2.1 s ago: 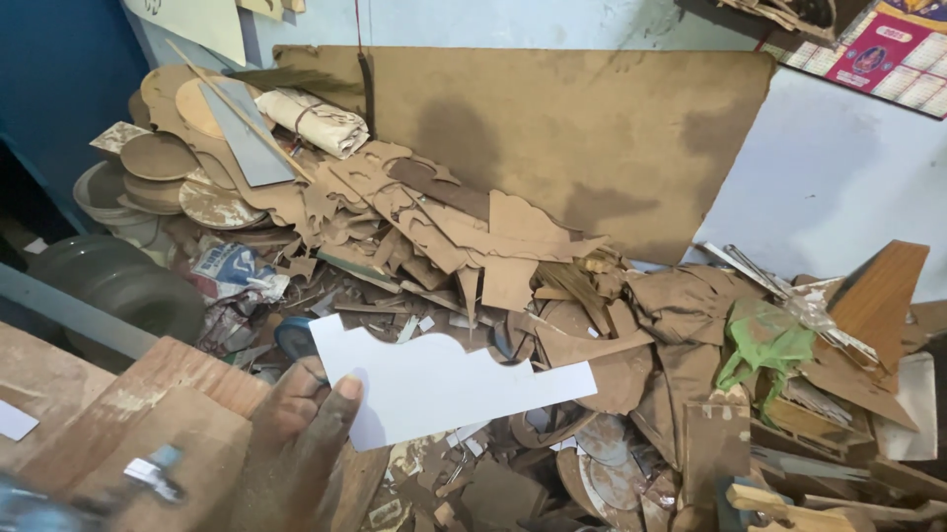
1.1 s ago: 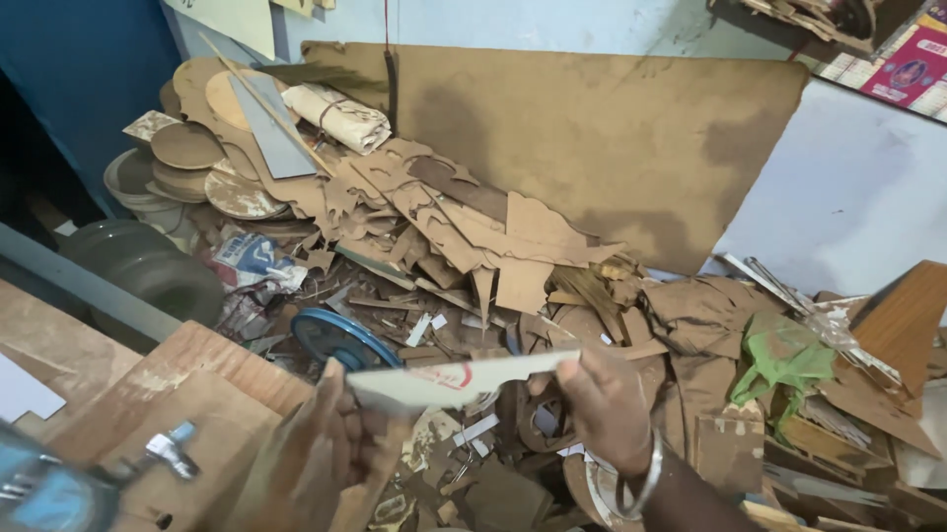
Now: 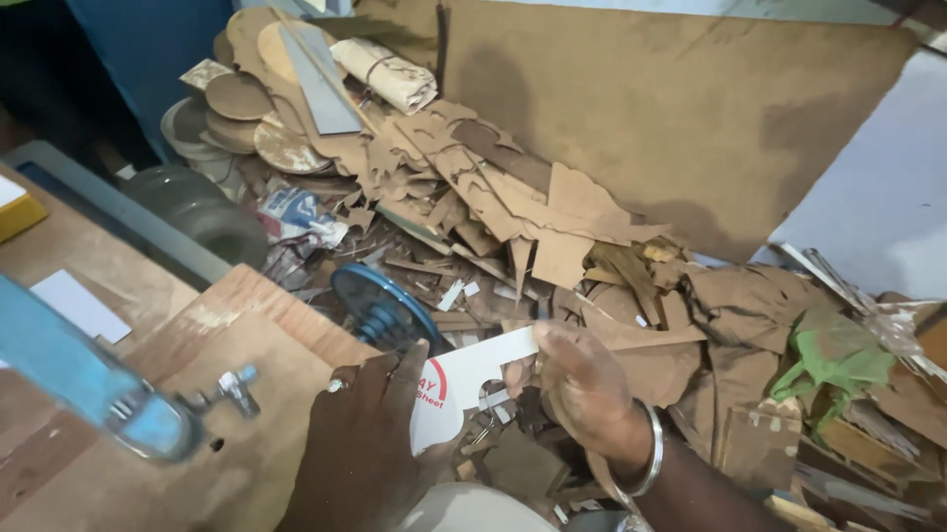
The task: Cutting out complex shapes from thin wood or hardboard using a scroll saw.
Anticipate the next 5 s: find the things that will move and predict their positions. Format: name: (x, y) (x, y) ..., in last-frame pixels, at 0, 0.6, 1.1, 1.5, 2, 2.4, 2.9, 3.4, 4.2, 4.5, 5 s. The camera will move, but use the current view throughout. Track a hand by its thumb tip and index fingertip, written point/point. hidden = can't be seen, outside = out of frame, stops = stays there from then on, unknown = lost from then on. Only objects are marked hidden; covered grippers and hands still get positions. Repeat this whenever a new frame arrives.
white scalloped sheet piece with red logo on the back: (451, 387) (402, 418) outside (137, 503) (149, 500) (154, 499) stops
left hand: (446, 452)/(419, 337) (411, 494)/(359, 384) outside outside/(114, 496) (179, 524)/(124, 481) outside/(120, 485) (169, 529)/(120, 481) (168, 525)/(119, 478) (169, 526)/(120, 481) (166, 523)/(117, 476) (165, 521)/(118, 473)
right hand: (541, 328)/(507, 350) (511, 322)/(470, 330) (501, 330)/(466, 340) (417, 347)/(404, 365) (279, 416)/(273, 398) (234, 436)/(221, 390) (224, 431)/(232, 377) (229, 437)/(248, 408) (230, 434)/(237, 404) (226, 431)/(240, 387) (227, 434)/(243, 399)

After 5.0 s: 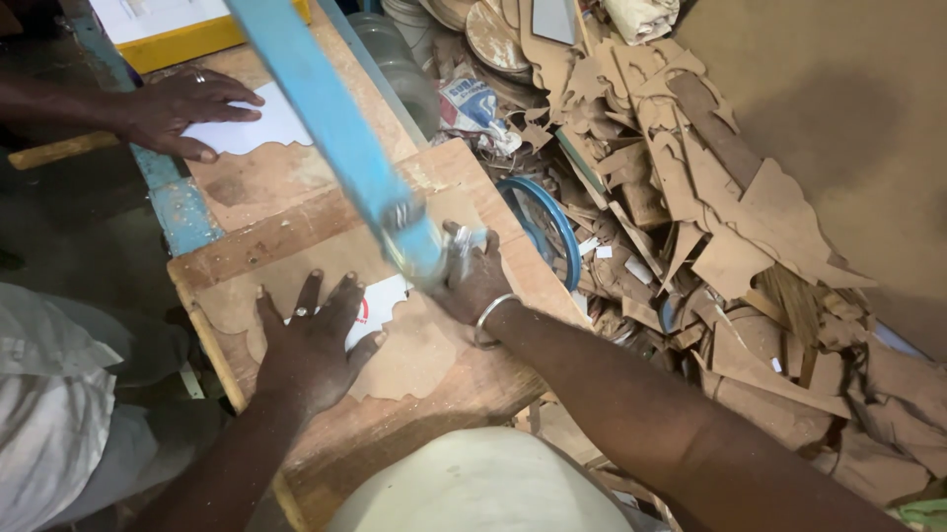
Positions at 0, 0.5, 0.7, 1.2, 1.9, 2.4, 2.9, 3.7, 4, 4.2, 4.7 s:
white scalloped sheet piece with red logo on the back: (367, 309) (369, 308) (369, 308) (370, 313) (371, 309) (349, 307) (329, 344) (323, 395) (348, 376) (357, 367) (359, 340)
left hand: (378, 337)/(352, 280) (380, 336)/(353, 280) (378, 332)/(352, 277) (380, 341)/(353, 286) (382, 334)/(356, 281) (357, 339)/(334, 293) (350, 415)/(333, 331) (295, 390)/(313, 377) (339, 359)/(358, 339) (356, 358)/(362, 324) (381, 360)/(365, 306)
right hand: (428, 289)/(443, 265) (431, 291)/(425, 248) (434, 288)/(427, 252) (426, 290)/(435, 247) (437, 286)/(443, 267) (434, 292)/(424, 252) (474, 335)/(465, 302) (475, 350)/(466, 318) (450, 361)/(438, 328) (436, 354)/(429, 324) (435, 336)/(429, 311)

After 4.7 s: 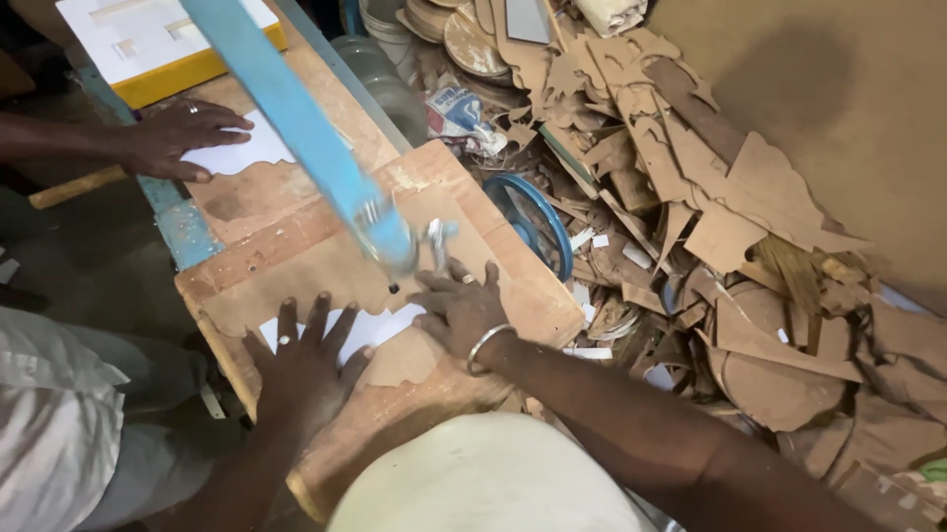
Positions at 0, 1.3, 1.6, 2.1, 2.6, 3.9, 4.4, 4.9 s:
white scalloped sheet piece with red logo on the back: (348, 334) (348, 306) stops
left hand: (370, 351)/(352, 302) (375, 326)/(358, 280) stops
right hand: (420, 324)/(413, 302) (422, 302)/(420, 284) stops

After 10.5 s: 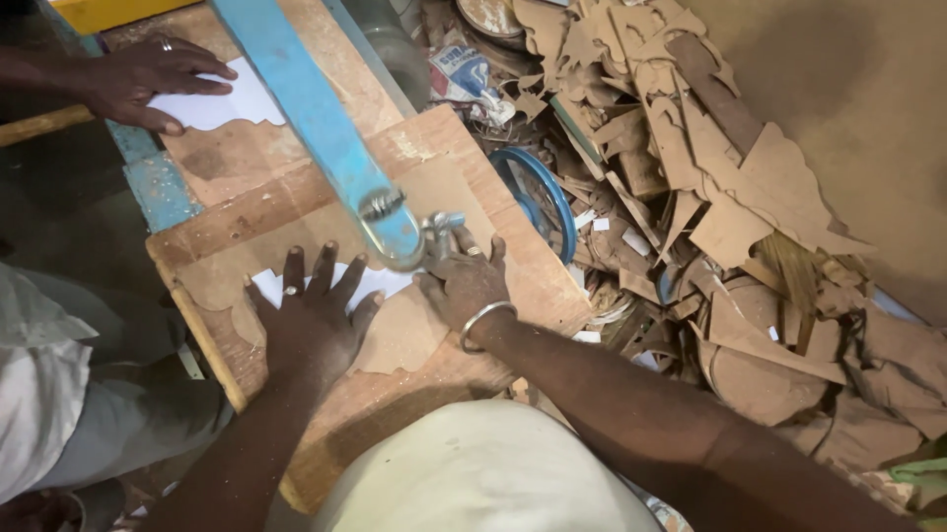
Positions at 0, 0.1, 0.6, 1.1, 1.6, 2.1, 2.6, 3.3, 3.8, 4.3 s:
white scalloped sheet piece with red logo on the back: (340, 284) (341, 284) (340, 281) (340, 282) (341, 280) (342, 279) (337, 277) (343, 358) (288, 347) (314, 287)
left hand: (376, 301)/(356, 259) (377, 300)/(357, 258) (376, 297)/(358, 256) (374, 299)/(357, 259) (375, 297)/(357, 256) (376, 295)/(357, 252) (373, 294)/(354, 250) (337, 405)/(350, 343) (279, 335)/(272, 320) (333, 311)/(304, 264)
right hand: (420, 280)/(422, 263) (420, 280)/(421, 262) (418, 280)/(421, 264) (417, 280)/(424, 261) (417, 282)/(422, 269) (420, 280)/(419, 257) (417, 282)/(419, 262) (431, 341)/(419, 319) (437, 312)/(433, 289) (430, 290)/(421, 257)

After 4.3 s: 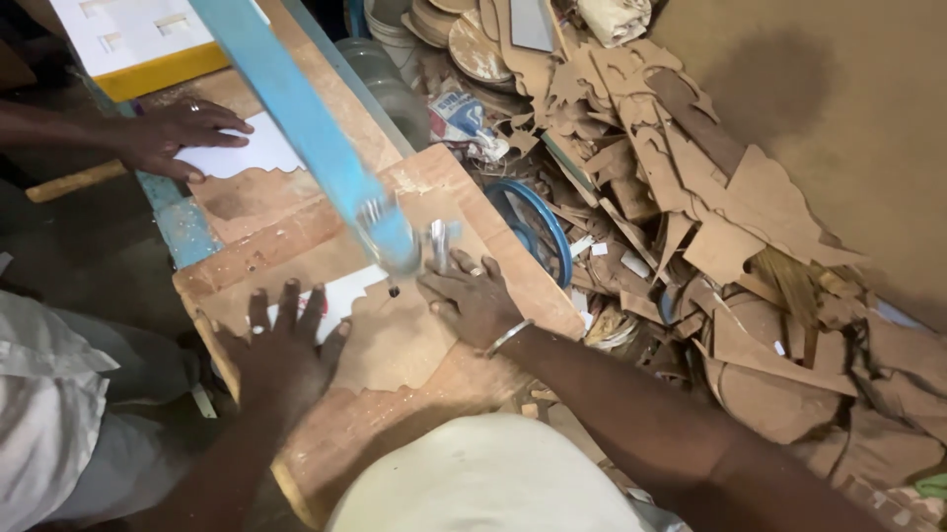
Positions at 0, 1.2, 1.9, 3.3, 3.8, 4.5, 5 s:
white scalloped sheet piece with red logo on the back: (326, 307) (363, 304) stops
left hand: (343, 329)/(317, 287) (377, 323)/(357, 280) (380, 325)/(360, 285) (380, 321)/(363, 282) (379, 319)/(364, 282) (380, 325)/(364, 292) (381, 323)/(363, 290)
right hand: (433, 307)/(424, 277) (415, 284)/(414, 258) (415, 282)/(414, 262) (418, 281)/(406, 256) (419, 282)/(417, 256) (416, 285)/(414, 266) (418, 283)/(406, 258)

